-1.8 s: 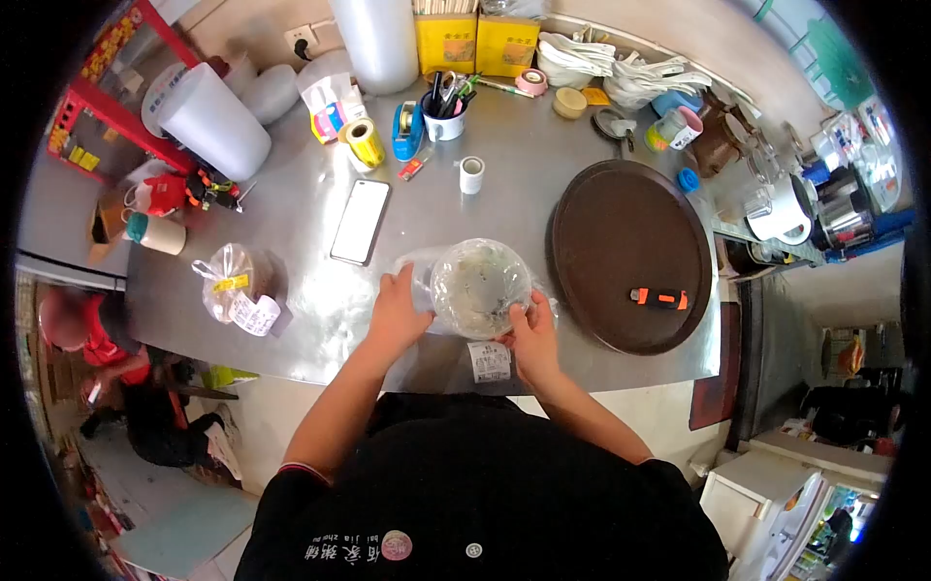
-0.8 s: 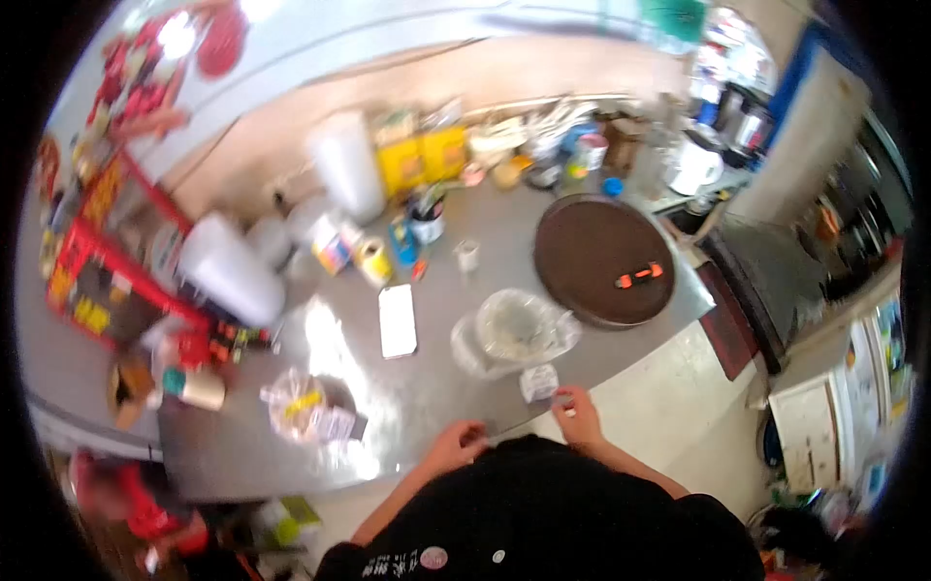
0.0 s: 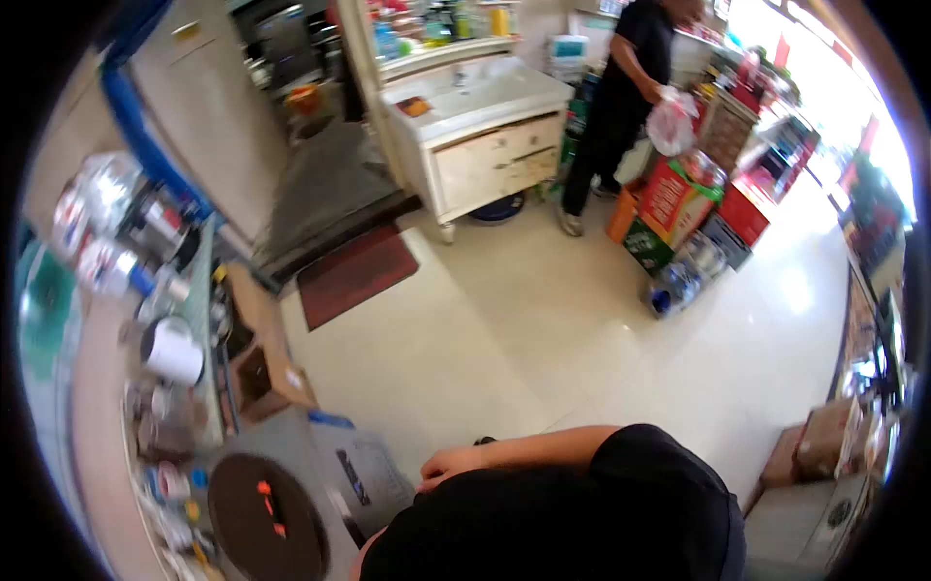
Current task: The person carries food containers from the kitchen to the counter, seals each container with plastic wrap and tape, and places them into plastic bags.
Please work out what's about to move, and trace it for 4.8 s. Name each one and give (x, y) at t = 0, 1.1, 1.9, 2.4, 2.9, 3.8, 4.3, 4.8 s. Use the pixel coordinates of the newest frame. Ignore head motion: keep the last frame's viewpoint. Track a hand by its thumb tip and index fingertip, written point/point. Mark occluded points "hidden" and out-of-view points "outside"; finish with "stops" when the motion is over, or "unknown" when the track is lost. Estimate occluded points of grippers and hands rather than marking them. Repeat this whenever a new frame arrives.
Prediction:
left hand: (380, 525)/(378, 513) (318, 230)/(329, 231) (334, 158)/(344, 163) (323, 137)/(334, 142) unknown
right hand: (422, 492)/(433, 490) (356, 223)/(352, 235) (373, 168)/(360, 175) (328, 170)/(337, 167) unknown

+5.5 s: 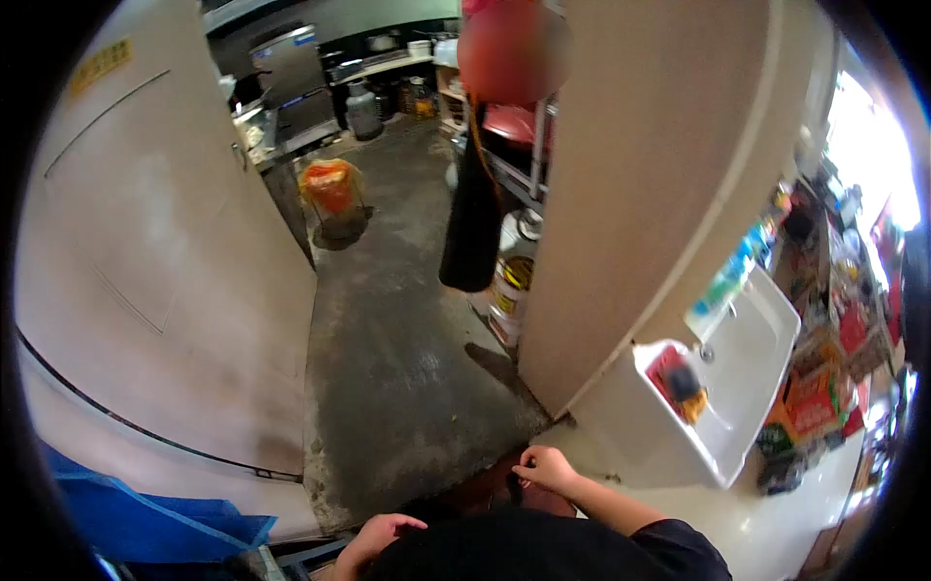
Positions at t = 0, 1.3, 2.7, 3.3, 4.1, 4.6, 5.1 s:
yellow paper cup of porridge: hidden (555, 85) (555, 85) (555, 85) (558, 88) (538, 81) (469, 80)
left hand: (415, 535)/(422, 527) (264, 274)/(267, 279) (393, 115)/(397, 117) (490, 65)/(497, 64) (554, 80)/(566, 82) (538, 73)/(541, 81) (478, 70)/(481, 80)
right hand: (514, 468)/(524, 470) (324, 202)/(335, 217) (449, 87)/(453, 89) (531, 70)/(538, 67) (562, 84)/(573, 88) (539, 76)/(542, 81) (463, 71)/(469, 80)

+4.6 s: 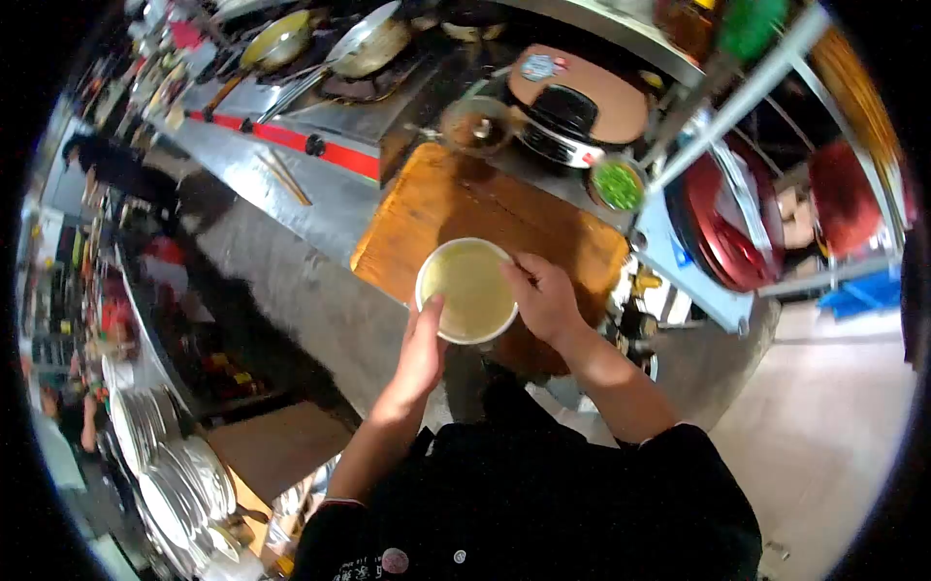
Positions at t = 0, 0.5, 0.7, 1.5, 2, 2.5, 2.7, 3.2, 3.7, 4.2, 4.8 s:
yellow paper cup of porridge: (468, 290) (588, 474) (667, 491) (821, 391) (853, 296) (854, 222) (854, 198) (825, 154) (809, 109) (799, 87) (797, 82)
left hand: (435, 297)/(452, 284) (564, 474)/(571, 447) (665, 494)/(665, 467) (826, 381)/(819, 372) (862, 284)/(852, 281) (839, 203)/(832, 205) (832, 177)/(827, 180) (811, 145)/(807, 144) (787, 89)/(784, 89) (781, 67)/(780, 67) (787, 67)/(789, 68)
right hand: (506, 270)/(503, 264) (631, 485)/(620, 457) (700, 501)/(692, 475) (831, 404)/(823, 392) (860, 307)/(853, 301) (864, 229)/(856, 223) (863, 205)/(856, 200) (833, 159)/(827, 156) (816, 113)/(811, 111) (804, 90)/(802, 91) (800, 83)/(798, 85)

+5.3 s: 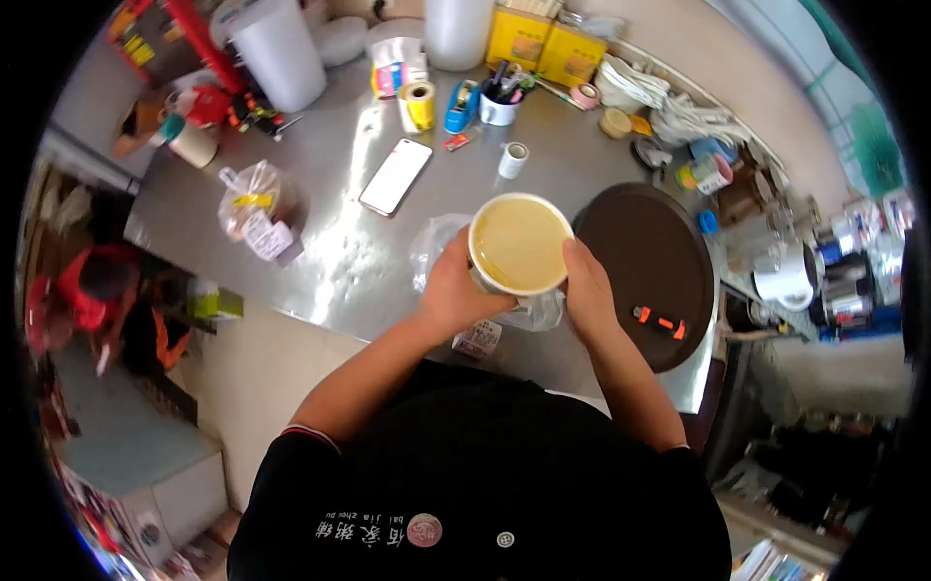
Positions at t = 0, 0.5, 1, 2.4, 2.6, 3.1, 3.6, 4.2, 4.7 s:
clear plastic bag with receipt: (441, 254) (441, 254) (441, 254) (529, 231) (530, 218) (510, 210) (516, 205) (508, 226) (512, 215)
left hand: (515, 297)/(494, 228) (511, 278)/(503, 210) (436, 268)/(421, 213) (562, 220)/(562, 195) (540, 243)/(551, 209) (559, 229)/(535, 227) (512, 215)/(512, 189) (528, 247)/(527, 237) (568, 204)/(556, 218)
right hand: (567, 246)/(548, 242) (570, 236)/(549, 236) (580, 267)/(592, 253) (609, 202)/(607, 151) (632, 87)/(629, 78) (600, 19)/(601, 12) (605, 16)/(608, 13) stops

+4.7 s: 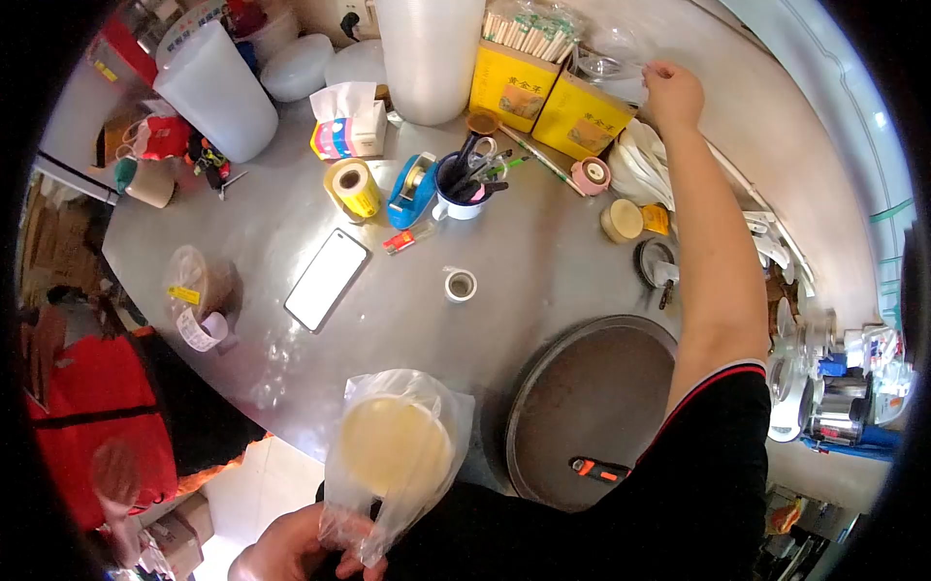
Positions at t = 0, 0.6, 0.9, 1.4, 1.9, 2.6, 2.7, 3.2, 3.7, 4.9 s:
clear plastic bag with receipt: (396, 450) (359, 458) (321, 444) (375, 449) (387, 449) (399, 441) (399, 441) (414, 438) (396, 444) (401, 476)
clear wrapped plastic spoon: (626, 76) (436, 428) (280, 468) (651, 122) hidden hidden hidden hidden hidden hidden
left hand: outside/(374, 578) (202, 468)/(249, 450) (205, 471)/(237, 454) (249, 542)/(291, 505) (289, 561)/(297, 515) (317, 333)/(319, 304) (316, 332)/(319, 304) (320, 325)/(312, 281) (298, 325)/(286, 289) (357, 524)/(382, 489)
right hand: (644, 69)/(648, 66) (469, 423)/(461, 406) (327, 498)/(312, 478) (656, 155)/(655, 164) (569, 158)/(606, 113) (510, 464)/(522, 442) (508, 467)/(521, 446) (515, 473)/(524, 455) (490, 491)/(514, 467) (412, 525)/(425, 498)

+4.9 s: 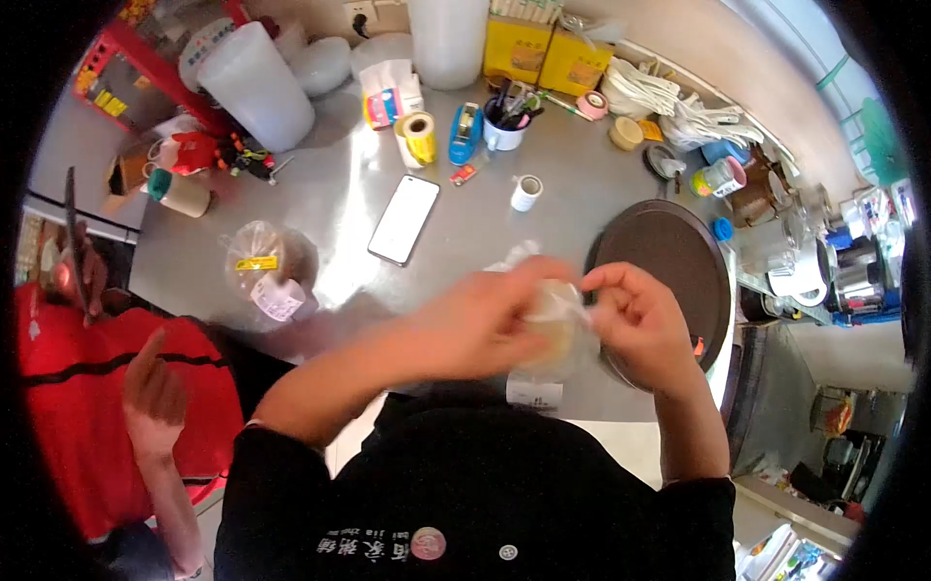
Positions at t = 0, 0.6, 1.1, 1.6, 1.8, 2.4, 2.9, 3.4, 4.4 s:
clear plastic bag with receipt: (545, 312) (522, 312) (511, 304) (517, 299) (519, 301) (508, 311) stops
left hand: (540, 331)/(560, 272) (484, 376)/(470, 369) (479, 321)/(464, 325) (530, 307)/(544, 265) (520, 316)/(530, 286) (464, 329)/(445, 335) (364, 212)/(367, 205) (397, 155)/(399, 147) (367, 158)/(376, 161)
right hand: (584, 320)/(584, 291) (543, 248)/(564, 262) (572, 239)/(577, 267) (546, 303)/(528, 290) (553, 302)/(550, 281) (556, 284)/(580, 294) (389, 126)/(388, 125) (411, 150)/(415, 135) (434, 139)/(436, 128)

